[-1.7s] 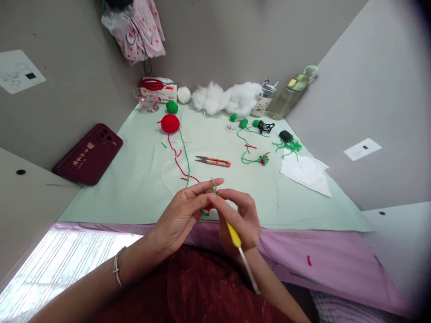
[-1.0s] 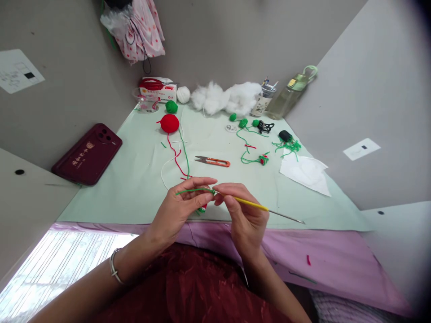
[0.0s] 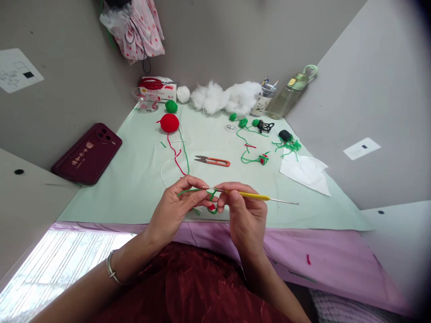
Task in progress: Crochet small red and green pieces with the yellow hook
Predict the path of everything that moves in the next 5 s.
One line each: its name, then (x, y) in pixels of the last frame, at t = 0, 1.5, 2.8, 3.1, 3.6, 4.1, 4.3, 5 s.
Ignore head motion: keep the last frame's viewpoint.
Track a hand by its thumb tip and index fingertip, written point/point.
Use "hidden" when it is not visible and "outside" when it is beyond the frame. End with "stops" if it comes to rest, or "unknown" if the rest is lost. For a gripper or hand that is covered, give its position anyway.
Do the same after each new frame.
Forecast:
yellow crochet hook: (255, 196) (263, 215) (254, 231) (257, 216) (264, 201) (254, 187) (272, 165) (222, 145)
small red and green crocheted piece: (212, 206) (215, 212) (215, 212) (215, 213) (207, 216) (215, 212) (223, 206) (206, 156)
left hand: (211, 190)/(206, 190) (212, 183)/(203, 191) (212, 186)/(206, 196) (212, 185)/(206, 193) (210, 184)/(204, 192) (213, 189)/(211, 191) (223, 194)/(218, 189) (210, 141)/(212, 139)
right hand: (230, 189)/(222, 188) (232, 200)/(223, 197) (222, 202)/(219, 198) (227, 201)/(221, 197) (237, 196)/(229, 197) (246, 185)/(236, 192) (272, 157)/(259, 164) (208, 142)/(214, 158)

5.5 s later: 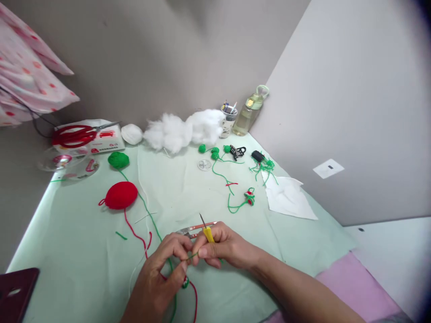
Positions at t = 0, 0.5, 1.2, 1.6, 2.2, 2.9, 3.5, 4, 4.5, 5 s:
yellow crochet hook: (209, 236) (217, 249) (230, 236) (267, 213) (219, 150) (203, 162) (210, 156) (213, 153) stops
small red and green crocheted piece: (185, 280) (179, 277) (182, 261) (226, 224) (246, 200) stops
left hand: (188, 261)/(183, 274) (189, 280)/(184, 294) (193, 256)/(193, 263) (185, 254)/(187, 249) (172, 247)/(175, 247) (176, 248)/(178, 248) stops
right hand: (198, 254)/(194, 263) (205, 271)/(206, 288) (214, 245)/(210, 257) (248, 217)/(247, 232) (213, 156)/(212, 162) (205, 162)/(201, 164) (206, 159)/(206, 165) (206, 158)/(209, 164) (204, 158)/(208, 162) (207, 158)/(205, 159)

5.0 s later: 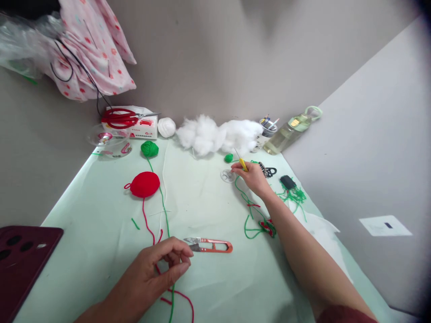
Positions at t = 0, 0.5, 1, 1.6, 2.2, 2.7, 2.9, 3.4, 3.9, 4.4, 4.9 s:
yellow crochet hook: (244, 166) (235, 169) (242, 168) (209, 234) (203, 247) (203, 266) outside (212, 252) (210, 253) (223, 253) (260, 286)
small metal ring: hidden hidden (230, 175) (204, 250) (185, 258) outside (167, 309) (190, 271) (189, 273) (203, 282) outside
green yarn strand from the ball: (166, 214) (166, 214) (166, 214) (166, 214) (166, 214) (166, 214) (166, 214) (168, 221) (168, 215) (164, 206) (181, 219)
left hand: (188, 261)/(190, 260) (188, 259)/(191, 260) (190, 260)/(191, 259) (183, 246)/(186, 238) (186, 252)/(183, 260) (169, 237)/(164, 241) (155, 227)/(150, 231) (169, 269)/(182, 274) (178, 255)/(180, 266) (179, 247)/(179, 245) (182, 227)/(202, 288)
right hand: (233, 169)/(231, 169) (232, 174)/(227, 172) (231, 173)/(230, 174) (195, 252)/(195, 256) (185, 264)/(181, 264) (178, 289)/(180, 297) outside/(154, 312) (188, 267)/(189, 267) (188, 268)/(190, 270) (201, 275)/(201, 277) outside/(225, 318)

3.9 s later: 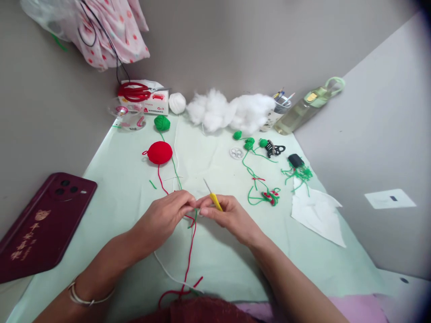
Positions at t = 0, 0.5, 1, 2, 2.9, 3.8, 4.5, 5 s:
yellow crochet hook: (216, 202) (227, 199) (257, 212) (235, 193) (236, 193) (256, 190) (239, 235) (251, 213)
small metal ring: (199, 212) (211, 214) (234, 234) (214, 199) (213, 196) (212, 200) stops
green yarn strand from the ball: (179, 182) (177, 173) (194, 181) (182, 173) (182, 174) (180, 173) (179, 169) (184, 170)
left hand: (190, 204)/(191, 212) (191, 196)/(191, 196) (196, 165)/(211, 208) (214, 188)/(212, 178) (209, 187)/(206, 179) (209, 189)/(206, 179) (210, 189)/(204, 175) (215, 193)/(209, 174)
right hand: (198, 209)/(200, 214) (209, 210)/(208, 217) (227, 229)/(227, 230) (213, 192)/(214, 199) (213, 191)/(214, 198) (238, 183)/(222, 194) (218, 210)/(208, 204) (223, 203)/(213, 200)

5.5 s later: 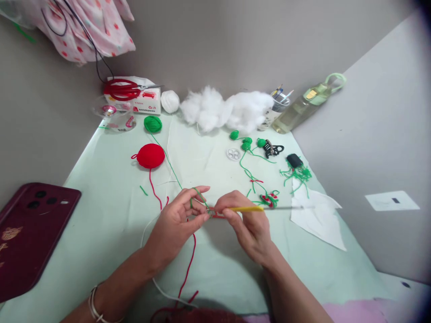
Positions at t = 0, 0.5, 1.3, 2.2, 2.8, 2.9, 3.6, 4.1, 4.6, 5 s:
yellow crochet hook: (248, 209) (238, 189) (253, 206) (253, 219) (253, 197) (250, 209) (254, 205) (243, 264) (252, 229) (265, 206)
green yarn strand from the ball: (174, 173) (178, 176) (179, 178) (179, 178) (179, 177) (181, 178) (179, 178) (175, 177) (186, 173) (184, 175)
left hand: (212, 212)/(209, 188) (216, 216)/(217, 194) (215, 214)/(216, 195) (212, 209)/(213, 192) (208, 210)/(215, 202) (213, 214)/(219, 202) (210, 206)/(213, 197) (207, 206)/(204, 187) (213, 211)/(209, 188) (206, 205)/(212, 195)
right hand: (224, 209)/(215, 215) (229, 192)/(221, 205) (229, 208)/(221, 219) (221, 210)/(211, 209) (233, 200)/(225, 207) (223, 208)/(214, 211) (228, 202)/(220, 205) (216, 226)/(200, 224) (221, 215)/(209, 211) (241, 201)/(231, 204)

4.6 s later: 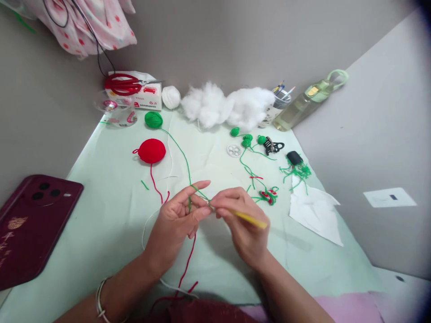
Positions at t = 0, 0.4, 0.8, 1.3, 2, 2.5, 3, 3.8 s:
yellow crochet hook: (251, 220) (264, 198) (258, 196) (258, 190) (221, 249) (236, 242) (251, 206) (256, 194)
green yarn strand from the ball: (187, 167) (186, 168) (181, 169) (180, 170) (181, 171) (181, 172) (181, 173) (174, 173)
left hand: (214, 203)/(210, 182) (207, 197)/(212, 188) (213, 202)/(212, 182) (209, 202)/(212, 188) (212, 202)/(214, 189) (215, 204)/(217, 190) (215, 206)/(215, 188) (214, 203)/(211, 184)
right hand: (221, 207)/(209, 203) (241, 194)/(231, 196) (235, 195)/(227, 197) (239, 192)/(230, 197) (213, 218)/(198, 217) (214, 213)/(202, 209) (224, 201)/(217, 202) (233, 199)/(221, 198)

